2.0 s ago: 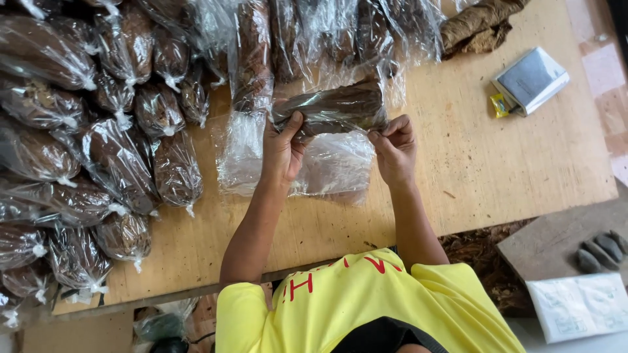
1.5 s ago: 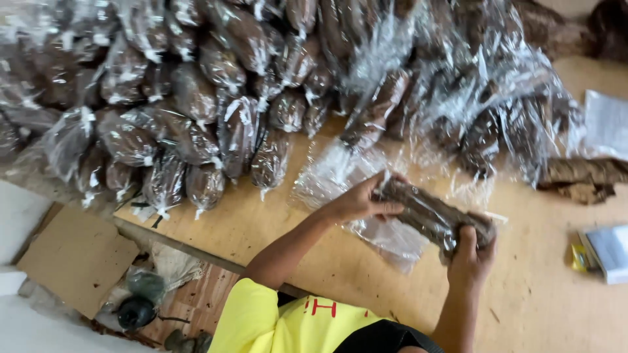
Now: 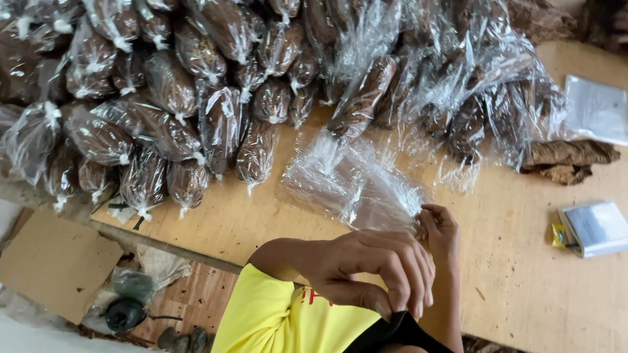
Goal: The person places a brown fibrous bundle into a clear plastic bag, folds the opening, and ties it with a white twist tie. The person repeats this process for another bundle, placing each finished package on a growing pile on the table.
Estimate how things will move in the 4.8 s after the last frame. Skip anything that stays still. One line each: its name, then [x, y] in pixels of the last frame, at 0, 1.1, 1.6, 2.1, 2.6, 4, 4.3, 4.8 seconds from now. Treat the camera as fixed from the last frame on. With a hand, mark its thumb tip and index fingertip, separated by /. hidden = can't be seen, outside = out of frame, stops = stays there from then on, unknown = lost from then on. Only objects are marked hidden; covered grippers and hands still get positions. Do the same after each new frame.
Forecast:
brown leaf bundle in clear plastic bag: [365, 97] [365, 97] [365, 97] [365, 97] [365, 97] [403, 226] [418, 199] [380, 203]
left hand: [388, 309]/[402, 310] [364, 131]/[334, 94] [362, 328]/[423, 308] [371, 352]/[376, 346] [372, 348]/[376, 344] [409, 197]/[407, 192] [376, 156]/[396, 110] [397, 163]/[394, 161]
right hand: [425, 212]/[421, 208] [430, 207]/[427, 206] [428, 210]/[425, 209] [426, 211]/[424, 209] [425, 213]/[423, 210] [381, 232]/[434, 192] [386, 221]/[392, 204] [360, 243]/[366, 215]

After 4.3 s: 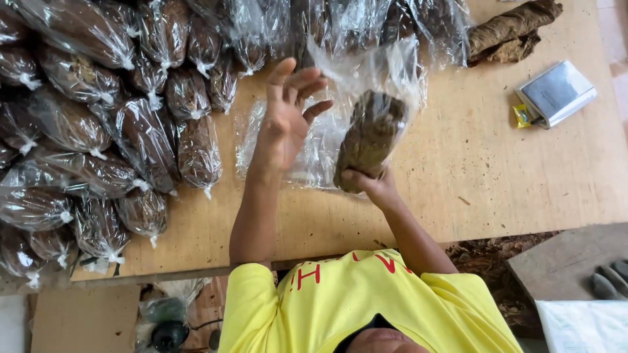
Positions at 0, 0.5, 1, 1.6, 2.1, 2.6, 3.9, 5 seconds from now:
brown leaf bundle in clear plastic bag: [370, 140] [327, 160] [340, 158] [328, 163] [361, 165] [351, 174] [355, 215] [382, 271]
left hand: [285, 125]/[290, 65] [325, 117]/[323, 115] [264, 147]/[286, 58] [287, 108]/[297, 132] [292, 151]/[312, 162] [269, 161]/[290, 177] [331, 246]/[347, 264] [352, 284]/[358, 276]
right hand: [346, 175]/[349, 154] [330, 205]/[327, 175] [344, 197]/[335, 169] [352, 190]/[349, 153] [402, 145]/[385, 159] [398, 149]/[388, 168] [393, 110]/[396, 84] [346, 316]/[313, 216]

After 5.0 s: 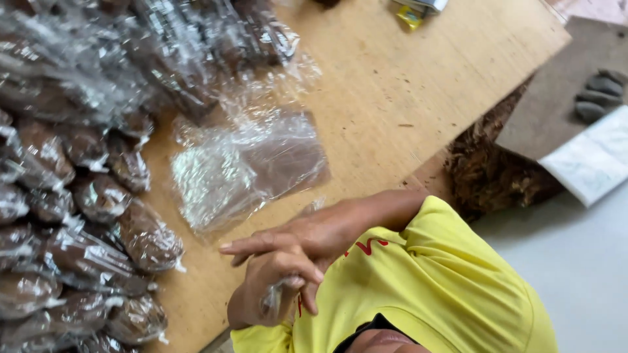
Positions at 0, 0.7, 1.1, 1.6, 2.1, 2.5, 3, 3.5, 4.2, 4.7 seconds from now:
brown leaf bundle in clear plastic bag: [289, 270] [330, 267] [364, 245] [353, 225] [367, 267] [355, 259] [353, 257] [338, 279] [328, 301] [329, 301]
left hand: [290, 290]/[303, 272] [312, 321]/[300, 251] [369, 233]/[342, 200] [373, 237]/[342, 201] [377, 243]/[380, 234] [358, 238]/[352, 220] [356, 228]/[363, 234] [334, 228]/[342, 246] [372, 272]/[370, 270] [365, 259]/[365, 269]
right hand: [322, 311]/[230, 246] [344, 280]/[331, 257] [361, 237]/[352, 229] [331, 195]/[327, 193] [334, 259]/[326, 263] [318, 249]/[309, 248] [315, 241]/[309, 237] [299, 221]/[287, 238] [383, 255]/[390, 245] [366, 241]/[370, 236]

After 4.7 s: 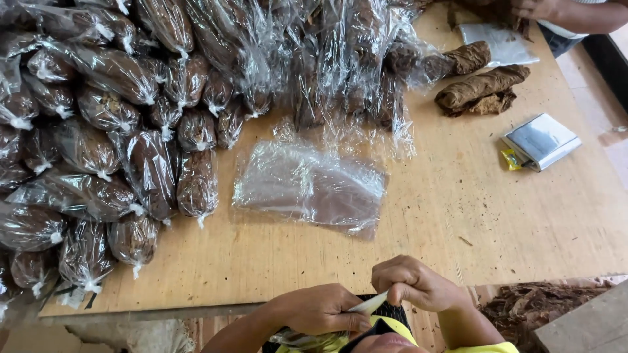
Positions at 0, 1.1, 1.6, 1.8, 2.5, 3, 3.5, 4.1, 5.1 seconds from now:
brown leaf bundle in clear plastic bag: [312, 336] [315, 313] [328, 244] [346, 266] [426, 214] [391, 193] [345, 220] [362, 318] [358, 271]
left hand: [369, 322]/[359, 336] [350, 309]/[339, 302] [331, 263]/[340, 252] [337, 283]/[347, 269] [345, 233]/[344, 228] [356, 233]/[353, 232] [368, 273]/[363, 258] [366, 299]/[367, 292] [355, 253]/[353, 247]
right hand: [392, 294]/[390, 300] [369, 275]/[364, 269] [375, 275]/[376, 265] [378, 265]/[375, 256] [360, 248]/[352, 244] [360, 250]/[366, 250] [374, 276]/[374, 268] [370, 304]/[365, 290] [360, 249]/[358, 237]

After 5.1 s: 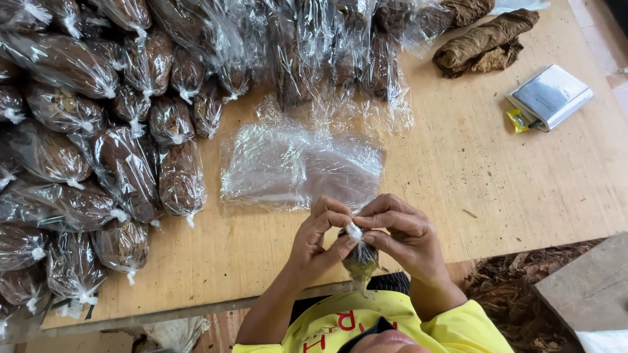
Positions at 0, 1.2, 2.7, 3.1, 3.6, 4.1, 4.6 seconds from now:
brown leaf bundle in clear plastic bag: [360, 258] [347, 237] [327, 244] [329, 242] [333, 249] [330, 245] [324, 222]
left hand: [355, 238]/[353, 231] [349, 193]/[346, 189] [338, 193]/[333, 184] [341, 190]/[338, 183] [345, 192]/[347, 195] [350, 195]/[353, 197] [320, 175]/[321, 171]
right hand: [361, 234]/[357, 222] [345, 191]/[347, 182] [341, 191]/[340, 188] [345, 186]/[344, 187] [352, 179]/[352, 181] [351, 178]/[351, 179] [308, 239]/[330, 186]

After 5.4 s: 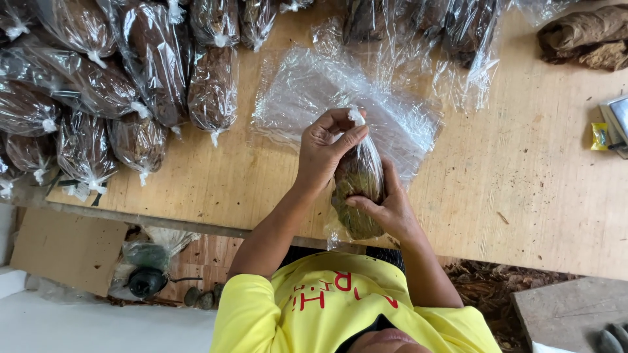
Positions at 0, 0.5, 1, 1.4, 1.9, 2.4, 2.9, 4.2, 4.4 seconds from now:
brown leaf bundle in clear plastic bag: [358, 184] [345, 181] [377, 138] [407, 159] [406, 152] [413, 157] [385, 150] hidden hidden
brown leaf bundle in clear plastic bag: [365, 20] [365, 20] [365, 20] [365, 20] [365, 20] [365, 20] [365, 20] [329, 52] [322, 61]
left hand: [368, 129]/[361, 115] [326, 111]/[329, 111] [369, 134]/[338, 87] [380, 148]/[377, 109] [368, 132]/[364, 101] [383, 154]/[378, 121] [344, 151]/[341, 122] [322, 112]/[313, 107] [322, 120]/[316, 114]
right hand: [341, 204]/[364, 157] [346, 243]/[359, 167] [404, 177]/[432, 135] [466, 167]/[471, 167] [492, 172]/[465, 143] [480, 171]/[472, 156] [436, 179]/[441, 169] [434, 182]/[433, 176] [436, 184]/[435, 177]

